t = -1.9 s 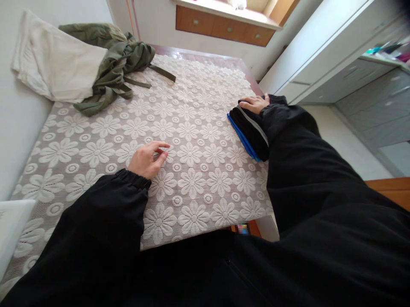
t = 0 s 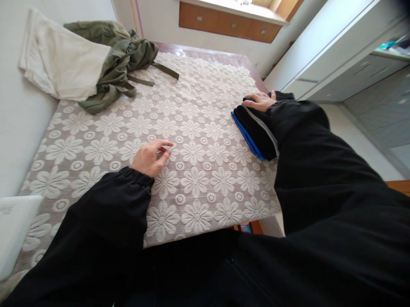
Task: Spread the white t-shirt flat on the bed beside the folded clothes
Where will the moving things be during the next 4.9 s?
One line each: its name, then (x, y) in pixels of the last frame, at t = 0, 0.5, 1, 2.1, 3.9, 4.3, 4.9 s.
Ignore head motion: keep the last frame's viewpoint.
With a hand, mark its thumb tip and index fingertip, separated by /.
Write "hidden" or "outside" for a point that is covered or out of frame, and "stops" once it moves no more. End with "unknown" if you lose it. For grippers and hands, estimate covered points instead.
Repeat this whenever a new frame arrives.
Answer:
white printed t-shirt: (63, 61) (63, 61) (63, 61) (63, 61) (175, 170) (189, 173) (220, 197)
left hand: (170, 152)/(173, 147) (170, 153)/(173, 147) (171, 153)/(174, 147) (160, 146)/(163, 137) (84, 154)/(108, 163) (165, 220)/(166, 195) (104, 232)/(112, 230)
right hand: (243, 101)/(245, 97) (218, 270)/(216, 271) (238, 223)/(246, 224) (200, 228)/(197, 228) (240, 128)/(229, 143) (245, 150)/(239, 160) (346, 200)/(324, 223)

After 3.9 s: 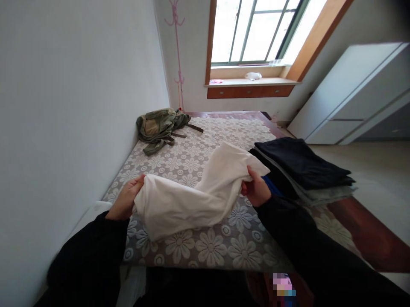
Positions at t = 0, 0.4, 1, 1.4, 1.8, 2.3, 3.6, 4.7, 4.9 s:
white printed t-shirt: (195, 198) (206, 200) (228, 222) (194, 170) (196, 182) (197, 181) (202, 207) (220, 205) (220, 204)
left hand: (149, 176)/(155, 184) (183, 236)/(186, 214) (146, 226)/(149, 229) unknown
right hand: (245, 167)/(240, 179) (250, 184)/(249, 194) (314, 221)/(312, 249) (257, 139)/(248, 135) (242, 201)/(238, 196) (240, 202)/(235, 197) (223, 247)/(209, 229) (233, 194)/(221, 179) (232, 231)/(220, 206)

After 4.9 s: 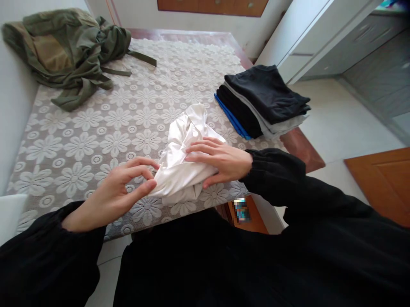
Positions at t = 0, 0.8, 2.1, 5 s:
white printed t-shirt: (187, 158) (190, 158) (176, 167) (171, 145)
left hand: (158, 187)/(155, 188) (191, 229)/(186, 180) (88, 200)/(95, 200) (104, 228)/(106, 222)
right hand: (201, 182)/(186, 160) (202, 164)/(194, 159) (217, 193)/(216, 199) (250, 175)/(240, 181)

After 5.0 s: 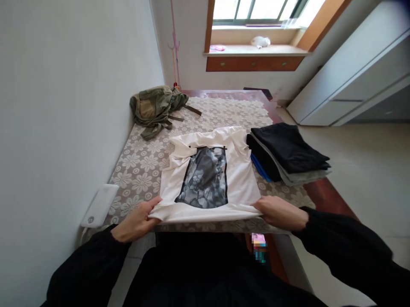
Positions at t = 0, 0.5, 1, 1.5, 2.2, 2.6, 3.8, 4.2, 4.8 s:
white printed t-shirt: (206, 175) (203, 144) (199, 95) (188, 177) stops

